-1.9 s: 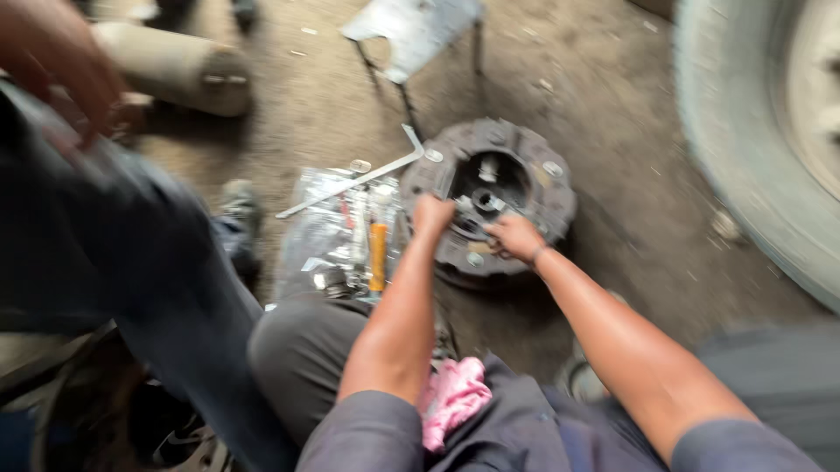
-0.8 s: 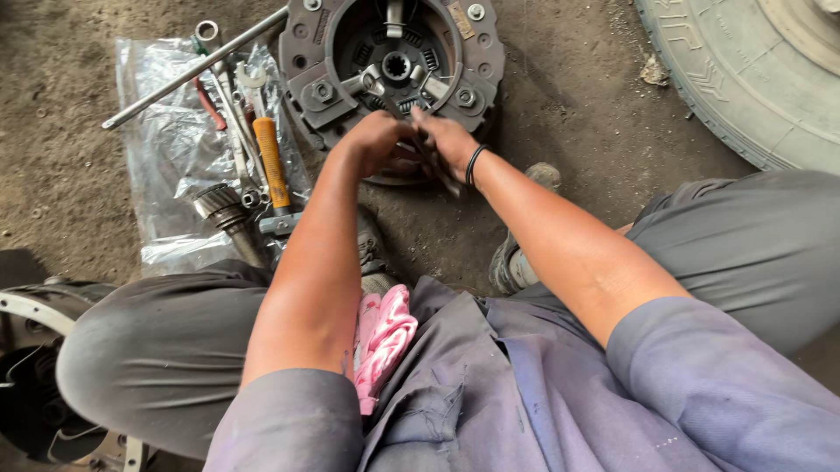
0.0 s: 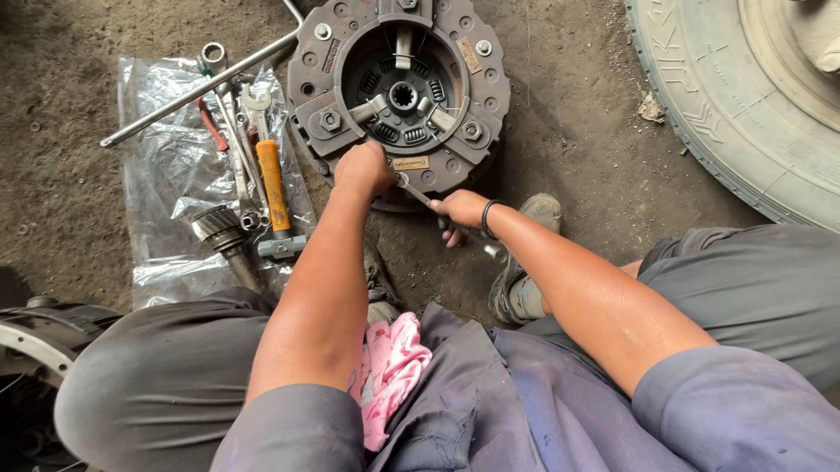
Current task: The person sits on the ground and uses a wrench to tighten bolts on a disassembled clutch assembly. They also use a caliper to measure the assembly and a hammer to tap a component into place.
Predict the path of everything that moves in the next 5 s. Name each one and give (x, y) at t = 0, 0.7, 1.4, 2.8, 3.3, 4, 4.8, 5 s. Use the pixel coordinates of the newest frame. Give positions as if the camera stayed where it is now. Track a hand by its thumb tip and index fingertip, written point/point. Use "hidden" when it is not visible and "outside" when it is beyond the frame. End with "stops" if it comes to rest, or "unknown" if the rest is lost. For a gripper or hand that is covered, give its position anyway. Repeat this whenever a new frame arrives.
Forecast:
silver ring wrench: (449, 218) (448, 220) (450, 218) (450, 118) (460, 198) (468, 136) (470, 165) (469, 188)
left hand: (389, 178)/(378, 165) (399, 176)/(375, 164) (400, 173)/(376, 162) (406, 179)/(382, 166) (406, 177)/(380, 166) (408, 185)/(383, 168) stops
right hand: (431, 201)/(444, 225) (429, 211)/(447, 232) (438, 291)/(436, 283) (434, 132)/(439, 118) (425, 189)/(449, 205) (422, 165)/(453, 159) (434, 177)/(462, 171) (432, 189)/(462, 195)

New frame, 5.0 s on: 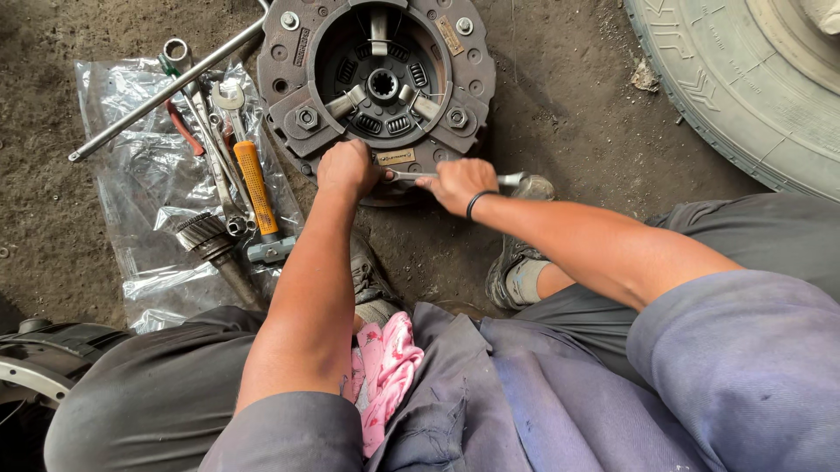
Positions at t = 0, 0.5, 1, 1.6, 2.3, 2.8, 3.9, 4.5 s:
silver ring wrench: (454, 178) (448, 195) (422, 108) (428, 125) (436, 126) (449, 161) (411, 117) (424, 120)
left hand: (391, 178)/(364, 165) (385, 177)/(364, 168) (385, 171)/(348, 185) (372, 162)/(348, 184) (375, 165)/(350, 189) (377, 167)/(352, 189) (386, 178)/(363, 203) (383, 180)/(359, 205)
right hand: (417, 181)/(448, 185) (414, 183)/(438, 199) (396, 144)/(421, 120) (416, 139)/(441, 115) (434, 136)/(467, 109) (445, 165)/(482, 158) (420, 128)/(438, 88) (425, 137)/(449, 100)

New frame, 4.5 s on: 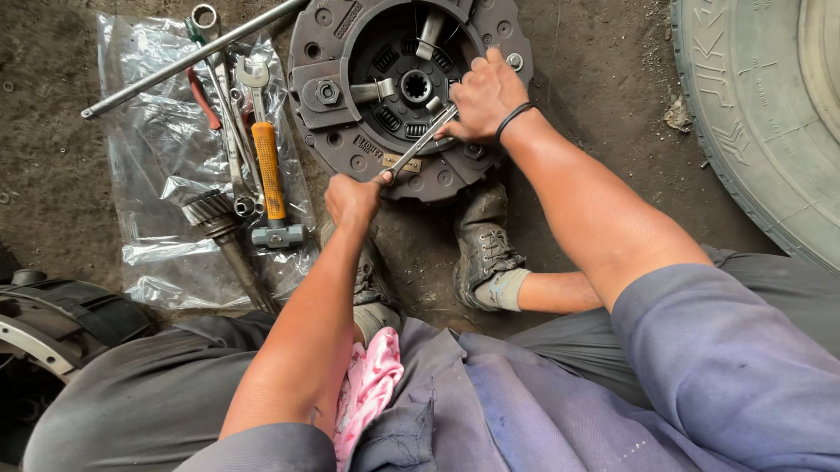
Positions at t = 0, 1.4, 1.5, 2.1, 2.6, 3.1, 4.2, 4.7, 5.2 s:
silver ring wrench: (444, 119) (447, 44) (439, 7) outside (421, 3) (411, 49) outside outside (483, 27)
round clutch pressure plate assembly: (413, 87) (420, 79) (418, 82) (410, 99) (411, 104) (413, 106) (412, 106) (413, 107) (418, 101)
left hand: (390, 175)/(360, 196) (340, 27)/(314, 22) (335, 4)/outside (354, 18)/(321, 13) (349, 16)/(320, 18) (350, 14)/(320, 14) (358, 28)/(326, 27) (352, 24)/(328, 30) (359, 2)/(323, 5)
right hand: (441, 138)/(473, 102) (452, 37)/(500, 52) (442, 2)/(492, 14) outside (425, 0)/outside (427, 69)/(453, 80) outside outside unknown

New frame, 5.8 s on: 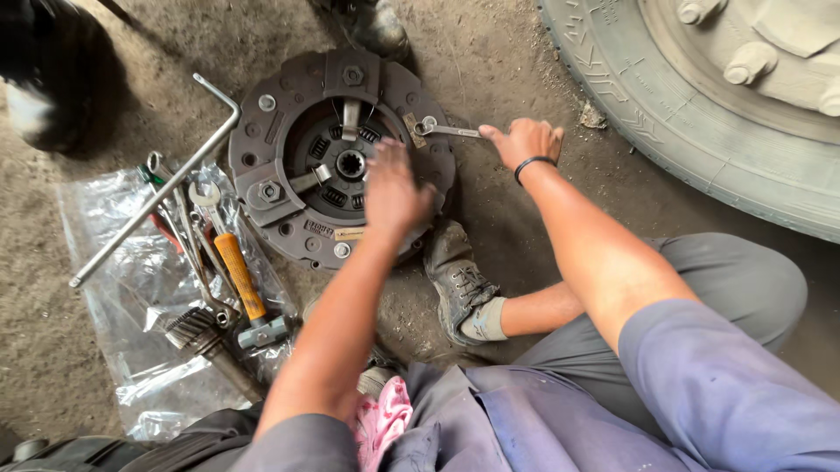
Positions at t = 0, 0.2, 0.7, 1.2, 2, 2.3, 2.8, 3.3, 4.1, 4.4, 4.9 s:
silver ring wrench: (483, 134) (486, 131) (486, 152) (494, 153) (484, 168) (476, 174) (470, 170) (377, 221) (376, 298) (387, 290) (393, 291)
left hand: (426, 183)/(387, 138) (447, 200)/(419, 142) (452, 198)/(425, 130) (448, 197)/(430, 126) (451, 192)/(431, 124) (451, 191)/(431, 122) (431, 174)/(413, 138) (307, 211)/(318, 219) (331, 248)/(307, 249) (330, 251)/(307, 247) (337, 251)/(309, 251)
right hand: (482, 129)/(512, 145) (486, 128)/(517, 141) (492, 150)/(521, 168) (499, 160)/(526, 173) (490, 175)/(508, 198) (482, 184)/(494, 211) (478, 181)/(489, 201) (397, 240)/(417, 256) (380, 309)/(389, 329) (395, 300)/(411, 317) (417, 326)/(424, 304)

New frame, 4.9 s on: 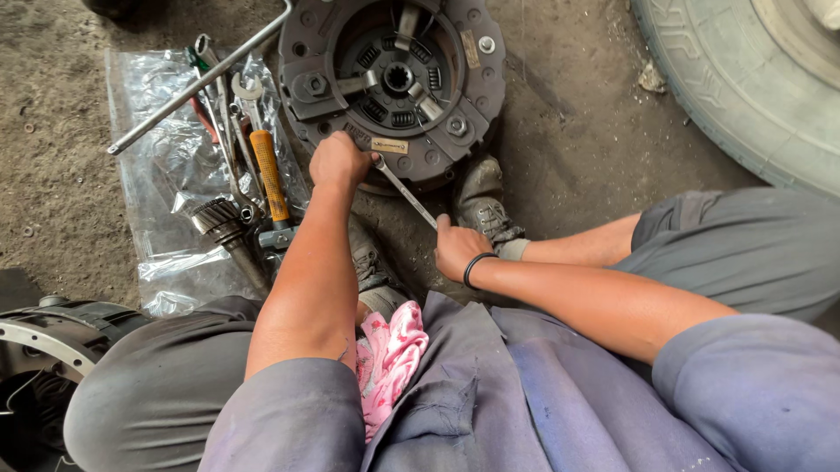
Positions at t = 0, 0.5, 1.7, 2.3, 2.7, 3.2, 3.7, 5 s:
silver ring wrench: (423, 211) (424, 204) (445, 188) (441, 111) (418, 82) (447, 187) (457, 177) (452, 137)
round clutch pressure plate assembly: (395, 79) (395, 79) (395, 79) (370, 68) (367, 63) (379, 75) (402, 62) (402, 62)
left hand: (379, 156)/(352, 152) (375, 151)/(358, 151) (381, 156)/(369, 158) (388, 152)/(374, 155) (384, 160)/(377, 153) (395, 154)/(388, 143) (405, 152)/(393, 139) (398, 62)/(392, 78)
right hand: (439, 249)/(450, 231) (454, 234)/(454, 222) (483, 207)/(480, 196) (481, 55)/(481, 46) (451, 29)/(442, 16) (441, 195)/(450, 202) (453, 189)/(464, 184) (417, 92)/(426, 97)

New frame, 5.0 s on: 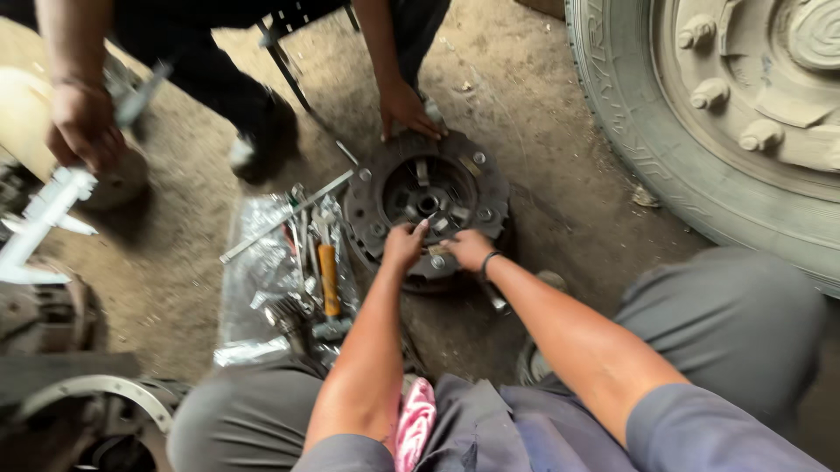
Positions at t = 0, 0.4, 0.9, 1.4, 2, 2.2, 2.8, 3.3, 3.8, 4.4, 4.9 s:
silver ring wrench: (472, 273) (609, 167) hidden hidden (629, 169) (452, 223) (362, 362) (405, 376) (440, 335) (476, 214) (482, 293)
left hand: (426, 223)/(423, 234) (590, 252)/(593, 258) (653, 291)/(641, 284) (544, 317)/(542, 313) (455, 223)/(433, 221) (273, 312)/(288, 308) (309, 456)/(324, 462) (304, 461)/(309, 471) (309, 446)/(304, 460) (199, 136)/(188, 149) (427, 256)/(424, 251)
right hand: (442, 241)/(450, 245) (598, 183)/(613, 180) (707, 308)/(730, 325) (658, 280)/(686, 295) (622, 191)/(637, 194) (461, 245)/(467, 232) (357, 375)/(359, 371) (372, 380)/(382, 382) (403, 367)/(402, 357) (467, 220)/(481, 224) (458, 280)/(467, 292)

